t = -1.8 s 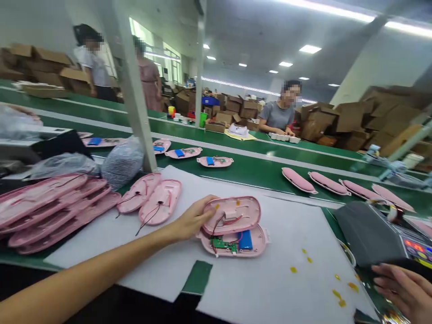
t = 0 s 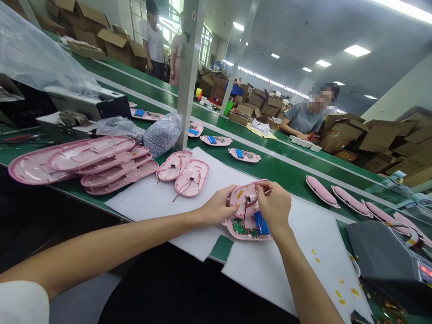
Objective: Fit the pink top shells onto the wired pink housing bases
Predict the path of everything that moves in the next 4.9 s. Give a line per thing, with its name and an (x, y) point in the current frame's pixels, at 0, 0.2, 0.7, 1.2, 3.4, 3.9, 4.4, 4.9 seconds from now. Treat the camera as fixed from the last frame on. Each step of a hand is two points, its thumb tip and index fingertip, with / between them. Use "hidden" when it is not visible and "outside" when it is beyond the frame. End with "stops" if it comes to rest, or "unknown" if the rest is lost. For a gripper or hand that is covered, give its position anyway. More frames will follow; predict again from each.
pink top shell: (247, 198) (245, 197) (253, 198) (253, 201) (305, 184) stops
pink top shell: (192, 178) (192, 178) (192, 178) (192, 178) (192, 178) (191, 181) (273, 206) (299, 206)
pink housing base with battery and circuit board: (244, 155) (244, 155) (244, 155) (244, 155) hidden (261, 234) (274, 244) (271, 240)
pink housing base with battery and circuit board: (216, 140) (216, 140) (216, 140) (216, 140) (226, 173) stops
left hand: (238, 211)/(246, 196) (238, 210)/(246, 195) (242, 209)/(246, 192) (245, 211)/(250, 195) (233, 173)/(221, 163) (201, 169)/(200, 163) (269, 189)/(257, 178) (258, 214)/(263, 218)
right hand: (258, 188)/(257, 188) (258, 188)/(255, 188) (272, 197)/(278, 201) (269, 194)/(270, 193) unknown

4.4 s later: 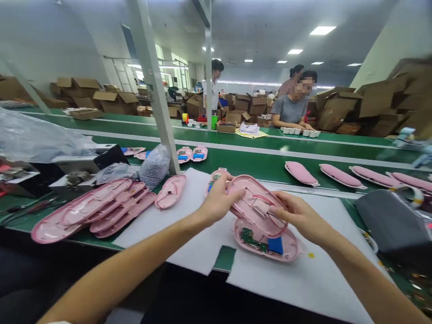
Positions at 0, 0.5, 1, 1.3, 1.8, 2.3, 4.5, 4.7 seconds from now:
pink top shell: (258, 204) (288, 196) (271, 206) (275, 207) (280, 207) (279, 209) hidden (260, 206)
left hand: (247, 191)/(238, 183) (250, 215)/(258, 217) (253, 214)/(257, 214) (258, 224)/(261, 224) (257, 232)/(262, 232) (260, 226)/(264, 227) unknown
right hand: (277, 201)/(267, 195) (289, 204)/(289, 198) (265, 216)/(277, 207) (267, 215)/(284, 205) (270, 213)/(286, 205) (268, 216)/(283, 206) outside/(429, 246) outside

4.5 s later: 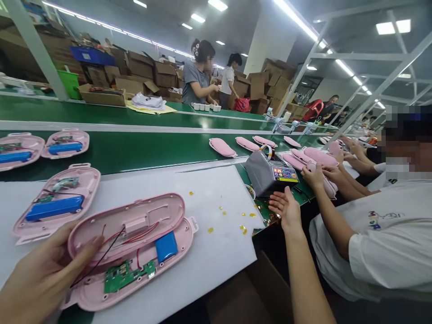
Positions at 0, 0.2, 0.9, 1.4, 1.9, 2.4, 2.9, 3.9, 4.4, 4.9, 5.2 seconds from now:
pink top shell: hidden (118, 235) (72, 287) (50, 284) (110, 239) (37, 282) (3, 294) (136, 261) (184, 166) (179, 164) (179, 164)
pink housing base with battery and circuit board: (135, 268) (135, 268) (135, 268) (135, 268) (135, 268) (135, 268) (135, 268) (140, 276) (190, 172) (184, 168) (184, 168)
pink housing base with battery and circuit board: (66, 144) (66, 144) (66, 144) (66, 144) (66, 144) (66, 144) (66, 144) (66, 144) (66, 144) (103, 162) (103, 182)
right hand: (284, 187)/(275, 194) (279, 193)/(278, 194) (110, 245)/(124, 242) (135, 225)/(134, 222) (281, 188)/(278, 190) (70, 282)/(64, 294) (65, 286)/(86, 288) (161, 272)/(149, 233) (152, 161)/(169, 159) (104, 166)/(119, 167) unknown

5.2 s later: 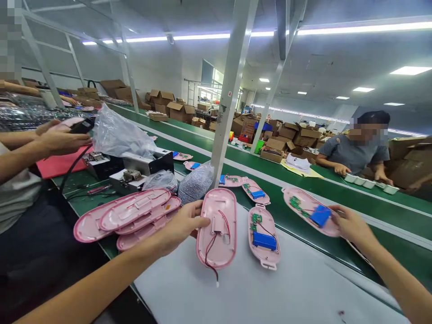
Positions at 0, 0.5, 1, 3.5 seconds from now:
pink top shell: (217, 228) outside outside hidden
pink housing base with battery and circuit board: (289, 221) outside outside outside
left hand: (215, 221)/(215, 209) outside/(357, 299) (320, 320)/(315, 303) unknown

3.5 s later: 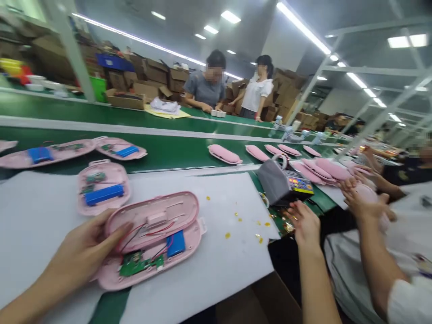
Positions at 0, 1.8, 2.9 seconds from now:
right hand: (298, 200)/(297, 203) (237, 220)/(235, 216) (155, 248)/(171, 211)

